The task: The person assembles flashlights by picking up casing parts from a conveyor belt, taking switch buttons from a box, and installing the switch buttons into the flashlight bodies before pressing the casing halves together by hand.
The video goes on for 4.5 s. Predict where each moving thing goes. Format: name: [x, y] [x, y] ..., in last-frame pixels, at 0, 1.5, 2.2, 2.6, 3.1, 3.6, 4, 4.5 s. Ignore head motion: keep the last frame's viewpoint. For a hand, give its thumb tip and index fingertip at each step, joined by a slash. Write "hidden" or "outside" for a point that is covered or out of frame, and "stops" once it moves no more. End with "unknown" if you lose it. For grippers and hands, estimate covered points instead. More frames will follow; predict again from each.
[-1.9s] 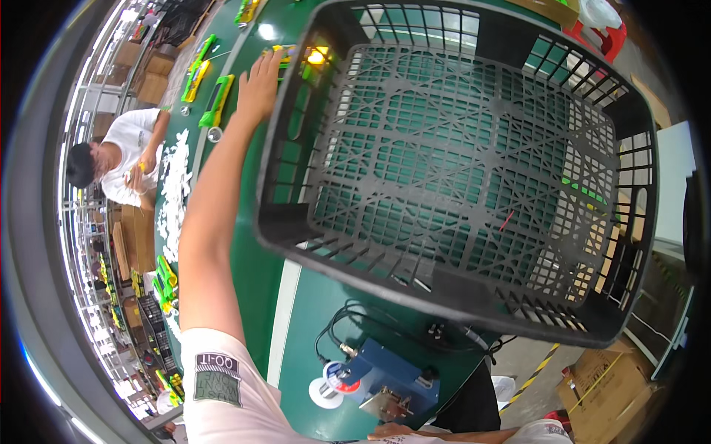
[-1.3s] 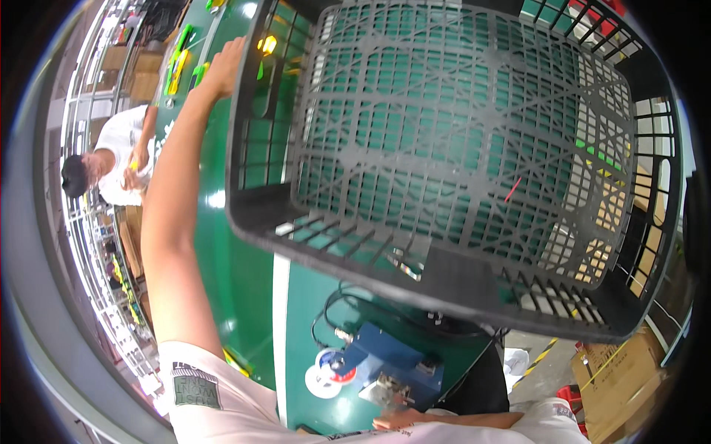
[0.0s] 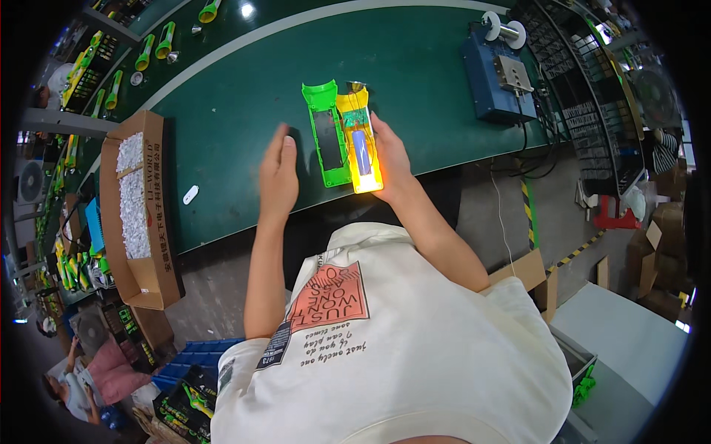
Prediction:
green and yellow flashlight: [344, 135] [355, 133] [354, 136] [354, 137] [359, 136] [357, 141] [338, 129] [331, 131]
white oval switch cover: hidden [366, 125] [366, 126] [366, 130] [369, 131] [365, 155] hidden hidden
left hand: [300, 144]/[285, 117] [359, 167]/[339, 138] [351, 165]/[334, 136] [355, 170]/[338, 139] [357, 173]/[345, 140] [355, 186]/[333, 154] [348, 168]/[329, 135] [339, 184]/[303, 139]
right hand: [370, 114]/[340, 112] [372, 117]/[348, 119] [374, 117]/[348, 115] [373, 121]/[348, 118] [375, 122]/[351, 115] [375, 145]/[346, 121] [349, 123]/[334, 117] [328, 137]/[330, 115]

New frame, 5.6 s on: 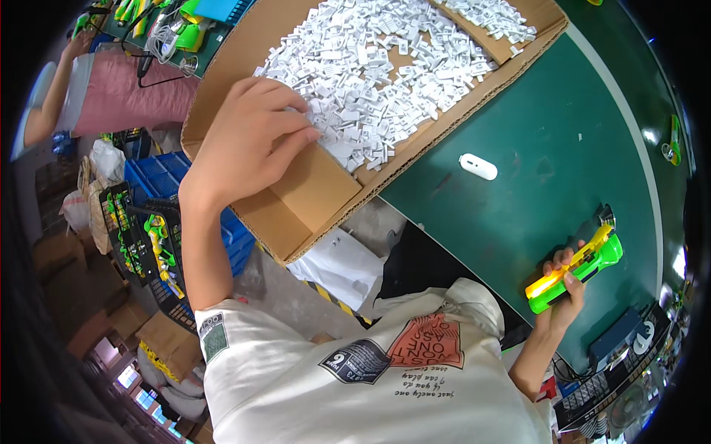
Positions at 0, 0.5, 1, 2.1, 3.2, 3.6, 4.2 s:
green and yellow flashlight: [575, 268] [575, 269] [572, 284] [574, 310] [571, 319] [565, 336] [557, 344]
white oval switch cover: hidden hidden hidden hidden [525, 250] [529, 244] [560, 343]
left hand: [304, 137]/[303, 131] [334, 171]/[328, 159] [333, 156]/[331, 143] [336, 103]/[315, 88] [525, 251]/[525, 241] [526, 248]/[540, 237] [556, 342]/[572, 334]
right hand: [566, 277]/[579, 238] [567, 275]/[579, 237] [565, 288]/[578, 252] [570, 311]/[584, 287] [564, 322]/[579, 292] [556, 340]/[574, 311] [541, 352]/[563, 321]

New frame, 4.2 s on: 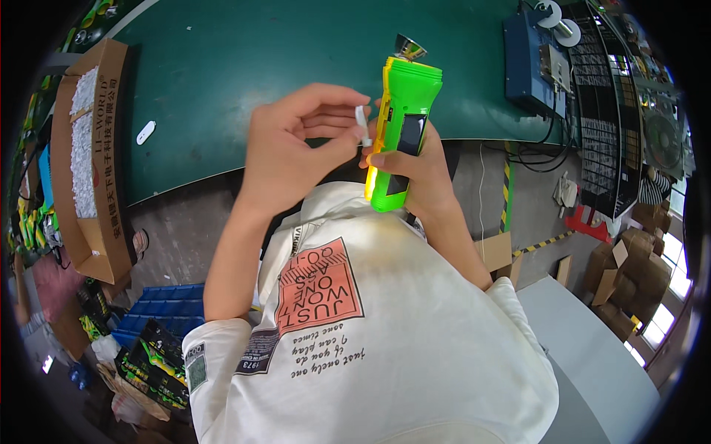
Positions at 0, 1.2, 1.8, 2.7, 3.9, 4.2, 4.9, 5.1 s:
green and yellow flashlight: [401, 133] [415, 129] [407, 137] [385, 145] [438, 118] [459, 123] [452, 118] [441, 120]
white oval switch cover: [362, 125] [394, 111] [392, 118] [365, 131] [462, 111] [480, 115] [474, 110] [464, 111]
left hand: [353, 132]/[360, 101] [384, 130]/[385, 115] [384, 137]/[380, 124] [381, 135]/[371, 123] [146, 92]/[139, 84] [123, 70]/[122, 63] [71, 119]/[70, 117] [175, 61]/[171, 42]
right hand: [373, 161]/[378, 108] [379, 160]/[390, 107] [384, 159]/[375, 118] [356, 170]/[358, 130] [461, 144]/[426, 118] [478, 139]/[449, 114] [471, 141]/[434, 114] [460, 148]/[422, 121]

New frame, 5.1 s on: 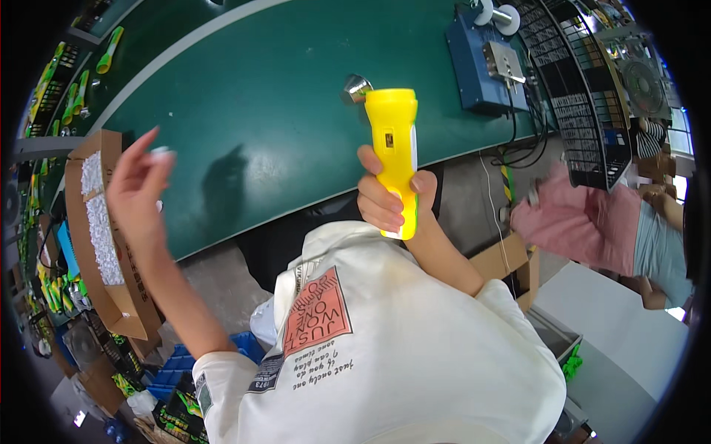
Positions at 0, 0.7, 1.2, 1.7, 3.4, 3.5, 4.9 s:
green and yellow flashlight: [396, 162] [397, 192] [397, 202] [391, 204] [356, 173] [353, 173] [366, 151]
white oval switch cover: [414, 148] [417, 178] [418, 188] [410, 188] [346, 146] [343, 146] [361, 131]
small white switch button: [160, 153] [376, 179] [385, 185] [377, 183] hidden hidden hidden
left hand: [166, 155]/[159, 138] [372, 179]/[373, 164] [382, 187]/[379, 171] [378, 181]/[363, 170] [375, 235]/[329, 175] [374, 236]/[329, 178] [389, 238]/[346, 212]
right hand: [418, 182]/[379, 167] [421, 222]/[378, 204] [417, 232]/[379, 210] [403, 232]/[373, 213] [347, 190]/[342, 166] [340, 193]/[335, 170] [349, 153]/[349, 156]

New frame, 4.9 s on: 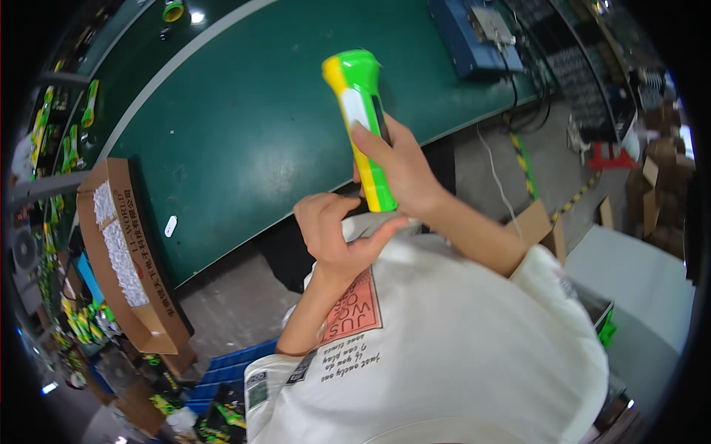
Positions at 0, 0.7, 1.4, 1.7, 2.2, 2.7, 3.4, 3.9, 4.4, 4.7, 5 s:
green and yellow flashlight: [363, 129] [366, 174] outside outside outside outside stops
green and yellow flashlight: hidden hidden outside outside outside outside [189, 82] [185, 158] [165, 155] [166, 148] [165, 148]
green and yellow flashlight: hidden hidden outside outside outside outside outside outside outside [234, 45] [215, 73]
left hand: [402, 214]/[354, 194] [321, 177]/[323, 171] outside outside outside outside [207, 116]/[173, 87] [209, 187]/[171, 155] [194, 169]/[156, 151] [188, 156]/[155, 140] [184, 151]/[153, 134]
right hand: [345, 132]/[348, 138] [341, 181]/[340, 174] [403, 88]/[408, 93] [401, 89]/[407, 99] [391, 85]/[398, 93] [383, 86]/[390, 92] outside outside outside [243, 69]/[251, 26] [231, 99]/[238, 58]

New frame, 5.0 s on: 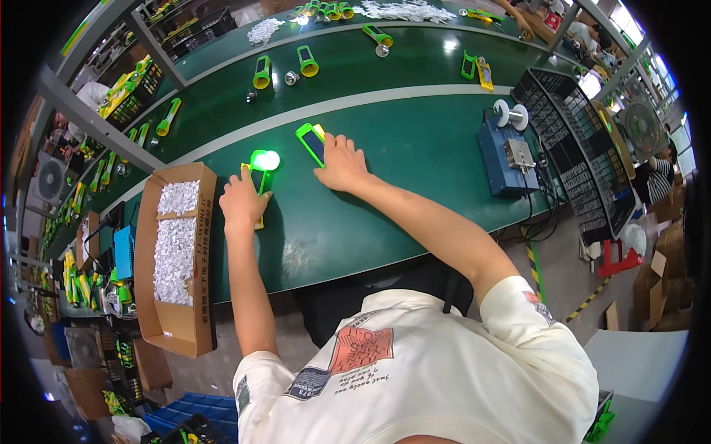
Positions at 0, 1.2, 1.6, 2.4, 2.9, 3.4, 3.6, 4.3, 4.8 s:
green and yellow flashlight: [257, 186] [253, 191] [253, 191] [253, 191] [260, 190] [271, 193] [273, 192] [283, 190] [279, 192]
green and yellow flashlight: [477, 69] [467, 74] [419, 74] [403, 161] [400, 159] [411, 170] stops
left hand: [265, 197]/[243, 170] [330, 257]/[306, 244] [334, 250]/[312, 234] [312, 234]/[295, 222] [274, 210]/[251, 207] [284, 213]/[266, 206] [286, 214]/[270, 205] [297, 212]/[282, 202] [236, 95]/[220, 93]
right hand: [319, 172]/[332, 142] [454, 70]/[477, 64] [409, 79]/[427, 60] [400, 185]/[417, 150] [393, 166]/[406, 138] [340, 190]/[341, 166] [334, 188]/[333, 166] [390, 233]/[391, 221] [395, 250]/[396, 245]

